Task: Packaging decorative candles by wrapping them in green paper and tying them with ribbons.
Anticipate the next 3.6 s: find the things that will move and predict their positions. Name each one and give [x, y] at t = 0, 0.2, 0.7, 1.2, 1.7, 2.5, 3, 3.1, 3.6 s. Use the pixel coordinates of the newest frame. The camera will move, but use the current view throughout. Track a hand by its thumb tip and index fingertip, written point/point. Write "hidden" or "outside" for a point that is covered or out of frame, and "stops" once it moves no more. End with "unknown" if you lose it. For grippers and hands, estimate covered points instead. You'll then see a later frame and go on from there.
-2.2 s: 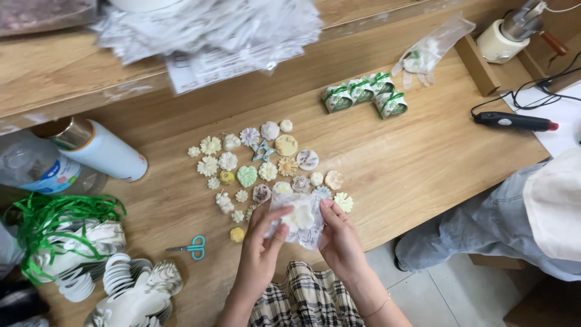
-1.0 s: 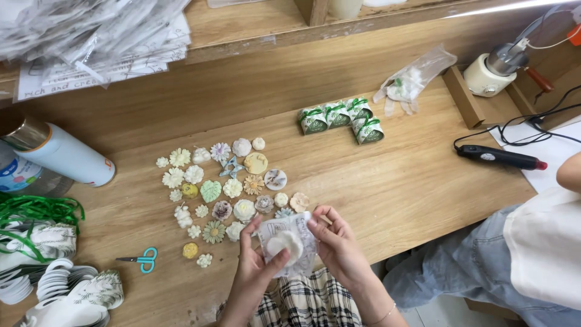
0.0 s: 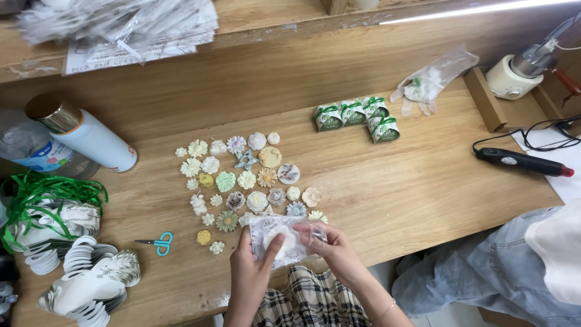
white flower-shaped candle: [281, 242] [283, 248] [289, 232] [288, 203] [274, 205] [268, 211] [271, 207] [272, 206] [290, 217]
small printed plastic bag: [280, 241] [281, 247] [230, 248] [191, 274] [194, 267] [192, 266] [194, 267] [195, 267] [190, 274]
left hand: [281, 238]/[270, 231] [265, 233]/[269, 235] [210, 238]/[216, 243] [167, 261]/[178, 258] [171, 252]/[184, 252] [171, 250]/[183, 254] [173, 251]/[184, 251] [174, 251]/[184, 253] [169, 258]/[175, 254]
right hand: [307, 238]/[300, 230] [299, 245]/[291, 240] [300, 227]/[295, 224] [311, 199]/[290, 183] [275, 211]/[278, 183] [272, 215]/[270, 189] [273, 206]/[273, 187] [274, 205]/[274, 187] [292, 220]/[293, 202]

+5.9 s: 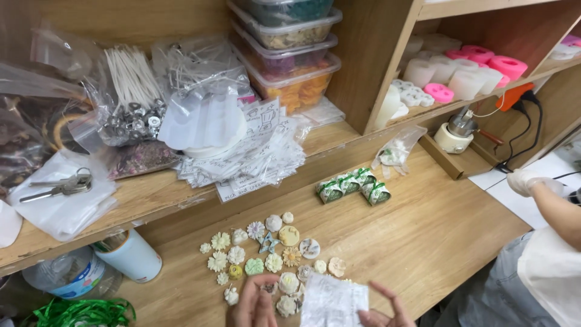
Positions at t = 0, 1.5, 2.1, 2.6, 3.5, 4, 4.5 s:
small printed plastic bag: hidden [352, 155] [278, 147] hidden hidden hidden hidden
green and white gift box with ribbon: [376, 192] [376, 192] [376, 192] [376, 192] [376, 192] [375, 207] [358, 253]
left hand: [272, 291]/[274, 282] [264, 134]/[258, 125] [240, 126]/[250, 117] [272, 155]/[288, 139] unknown

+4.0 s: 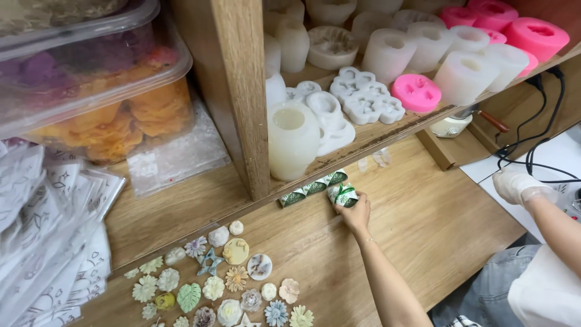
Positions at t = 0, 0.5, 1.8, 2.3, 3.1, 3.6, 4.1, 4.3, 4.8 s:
green and white gift box with ribbon: [343, 195] [296, 288] outside outside outside outside outside outside outside
right hand: [334, 207]/[357, 192] [311, 294]/[309, 268] outside outside outside outside outside outside outside

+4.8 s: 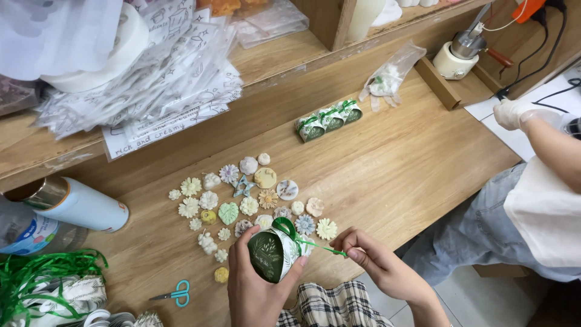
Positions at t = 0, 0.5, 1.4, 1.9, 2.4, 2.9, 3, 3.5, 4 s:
green and white gift box with ribbon: [276, 253] [299, 257] [281, 273] [263, 293] [263, 296] [267, 290] [269, 291] [277, 289] [267, 266]
left hand: [302, 260]/[254, 225] [307, 260]/[278, 221] [275, 258]/[281, 249] [246, 271]/[264, 263] [239, 273]/[262, 268] [243, 275]/[264, 253] [251, 276]/[268, 249] [256, 264]/[279, 258] [243, 244]/[276, 247]
right hand: [347, 253]/[344, 257] [334, 231]/[333, 222] [296, 253]/[295, 244] [282, 255]/[284, 252] [288, 255]/[278, 245] [303, 246]/[293, 234] [289, 263]/[282, 252] [323, 228]/[305, 238] [296, 246]/[299, 251]

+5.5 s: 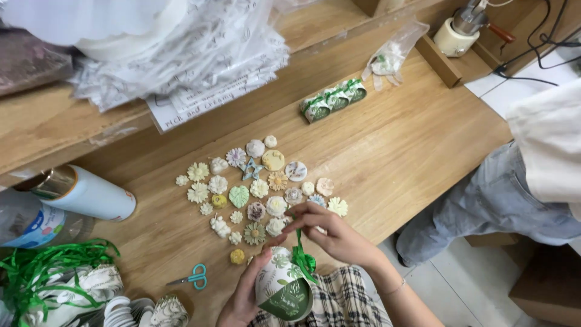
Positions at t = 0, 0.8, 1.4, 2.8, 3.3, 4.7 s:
green and white gift box with ribbon: [284, 285] [284, 279] [285, 264] [280, 231] [251, 238] [284, 254]
left hand: [264, 250]/[286, 240] [261, 245]/[281, 236] [257, 242]/[272, 226] [270, 226]/[274, 218] [252, 230]/[236, 227] [278, 244]/[276, 233]
right hand: [306, 239]/[293, 245] [295, 248]/[282, 246] [300, 244]/[299, 241] [305, 223]/[306, 215] [313, 288]/[315, 281] [306, 247]/[312, 239]

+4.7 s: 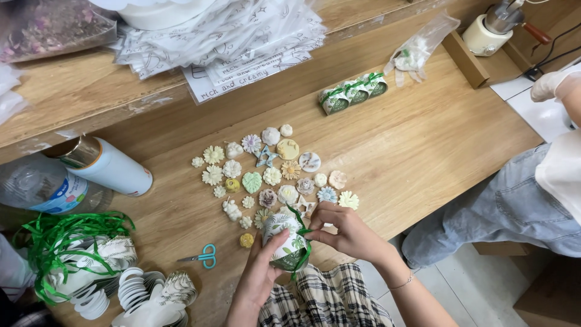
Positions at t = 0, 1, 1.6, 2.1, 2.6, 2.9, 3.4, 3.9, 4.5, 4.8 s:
green and white gift box with ribbon: [286, 243] [293, 242] [302, 236] [308, 235] [297, 237] [292, 239] [282, 246] [257, 236] [267, 248] [266, 243]
left hand: [280, 232]/[279, 222] [284, 230]/[287, 222] [285, 225]/[296, 221] [288, 227]/[300, 223] [275, 227]/[292, 226] [269, 227]/[289, 227] [261, 232]/[285, 236] [246, 228]/[247, 225] [248, 236]/[264, 233] [259, 234]/[262, 228]
right hand: [309, 237]/[314, 230] [313, 231]/[316, 226] [318, 222]/[325, 220] [326, 216]/[325, 215] [317, 211]/[310, 205] [307, 208]/[310, 205] [298, 223]/[293, 215] [297, 222]/[302, 215] [282, 234]/[286, 222] [292, 232]/[295, 223]

